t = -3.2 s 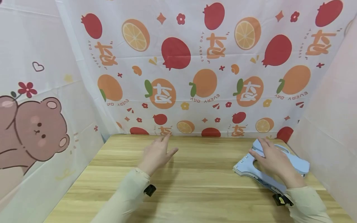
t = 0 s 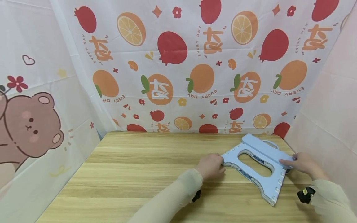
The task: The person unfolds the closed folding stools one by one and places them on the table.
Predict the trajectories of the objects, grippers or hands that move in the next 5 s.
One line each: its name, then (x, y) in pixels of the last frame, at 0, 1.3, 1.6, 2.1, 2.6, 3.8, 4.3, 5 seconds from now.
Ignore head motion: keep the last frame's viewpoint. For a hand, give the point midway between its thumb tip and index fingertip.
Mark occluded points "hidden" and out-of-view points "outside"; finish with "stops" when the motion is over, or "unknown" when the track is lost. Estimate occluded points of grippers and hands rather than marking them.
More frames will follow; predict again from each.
light blue folding stool: (261, 165) (221, 162) (214, 161) (203, 161) (198, 161) (198, 162) (198, 161) (200, 158)
left hand: (213, 170) (174, 158) (167, 157) (158, 156) (153, 156) (181, 173) (185, 184) (184, 184)
right hand: (279, 163) (240, 165) (232, 166) (223, 169) (219, 170) (221, 163) (219, 165) (223, 157)

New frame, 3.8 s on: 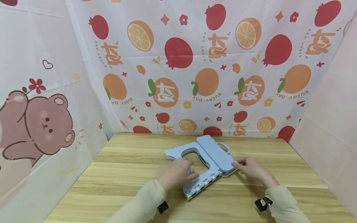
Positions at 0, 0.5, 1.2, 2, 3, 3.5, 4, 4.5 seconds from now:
light blue folding stool: (203, 162) (203, 162) (205, 158) (206, 154) stops
left hand: (186, 173) (190, 184) (189, 183) (189, 182) (194, 181) (196, 181) (195, 181) (188, 182)
right hand: (225, 164) (223, 166) (227, 158) (225, 149) (209, 148) (199, 166) (196, 171) (201, 172)

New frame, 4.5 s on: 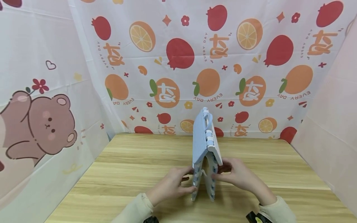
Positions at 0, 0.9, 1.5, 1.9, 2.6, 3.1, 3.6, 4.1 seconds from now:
left hand: (189, 182) (184, 181) (178, 164) (183, 136) (193, 133) (193, 134) unknown
right hand: (202, 172) (214, 171) (223, 159) (221, 139) (210, 137) (211, 137) stops

